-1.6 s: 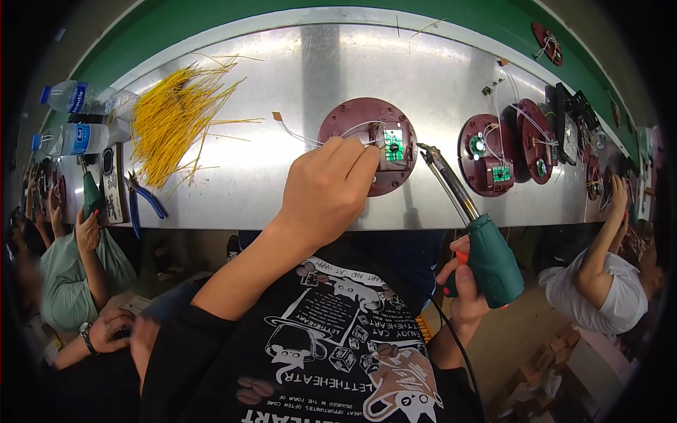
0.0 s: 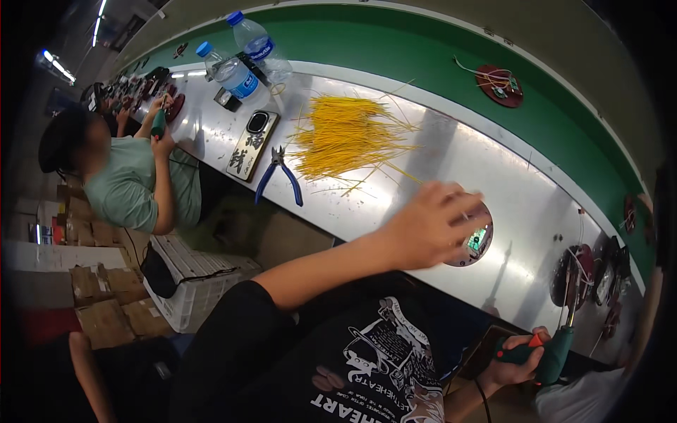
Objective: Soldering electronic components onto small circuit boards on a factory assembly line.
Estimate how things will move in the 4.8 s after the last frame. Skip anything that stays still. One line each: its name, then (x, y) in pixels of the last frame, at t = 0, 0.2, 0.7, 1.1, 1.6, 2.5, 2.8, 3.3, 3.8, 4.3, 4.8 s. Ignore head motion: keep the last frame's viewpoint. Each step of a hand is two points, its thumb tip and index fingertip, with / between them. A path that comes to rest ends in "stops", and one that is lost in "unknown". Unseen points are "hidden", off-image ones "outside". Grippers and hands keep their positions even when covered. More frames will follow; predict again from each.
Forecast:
green soldering gun: (556, 349) (553, 339) (533, 333) (499, 322) (500, 321) (505, 323) (513, 328) (513, 328) (516, 330) (510, 329) (498, 326)
thin yellow wire: hidden hidden hidden (468, 229) (466, 230) (466, 228) (466, 227) (466, 228) (465, 230) (451, 227) (441, 209)
left hand: (465, 245)/(479, 225) (359, 139)/(358, 136) (419, 195)/(424, 188) (450, 235)/(457, 231) (450, 236)/(456, 230) (449, 236)/(458, 230) (452, 237)/(458, 231) (445, 235)/(457, 230) (450, 238)/(455, 234) (435, 202)/(444, 196) (454, 234)/(458, 229)
right hand: (544, 349)/(542, 329) (537, 343)/(538, 322) (512, 341)/(520, 317) (475, 331)/(487, 309) (476, 331)/(485, 310) (478, 334)/(489, 312) (485, 335)/(497, 313) (489, 333)/(498, 314) (492, 336)/(505, 316) (485, 334)/(502, 313) (473, 334)/(487, 311)

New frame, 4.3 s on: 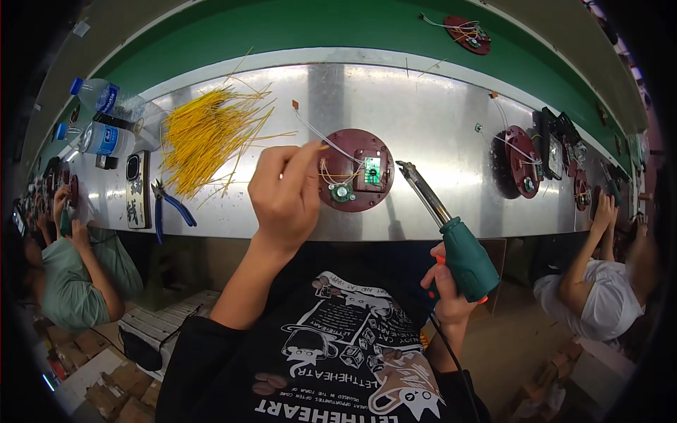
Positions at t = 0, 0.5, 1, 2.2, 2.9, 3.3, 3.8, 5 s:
green soldering gun: (464, 252) (448, 254) (449, 251) (456, 244) (452, 242) (451, 242) (462, 243) (451, 249)
thin yellow wire: (338, 178) (324, 163) (323, 165) (329, 172) (329, 172) (329, 172) (329, 172) hidden
thin yellow wire: hidden hidden hidden hidden (251, 130) (259, 126) (256, 135) (364, 171)
left hand: (309, 159)/(314, 149) (351, 182)/(351, 175) (350, 189)/(355, 177) (256, 132)/(261, 122) (251, 136)/(252, 126) (251, 136)/(252, 126) (250, 134)/(251, 130) (350, 183)/(356, 174)
right hand: (437, 269)/(446, 239) (426, 273)/(429, 244) (424, 271)/(426, 242) (434, 262)/(436, 233) (432, 260)/(433, 233) (432, 261)/(434, 234) (441, 260)/(444, 233) (426, 269)/(430, 241)

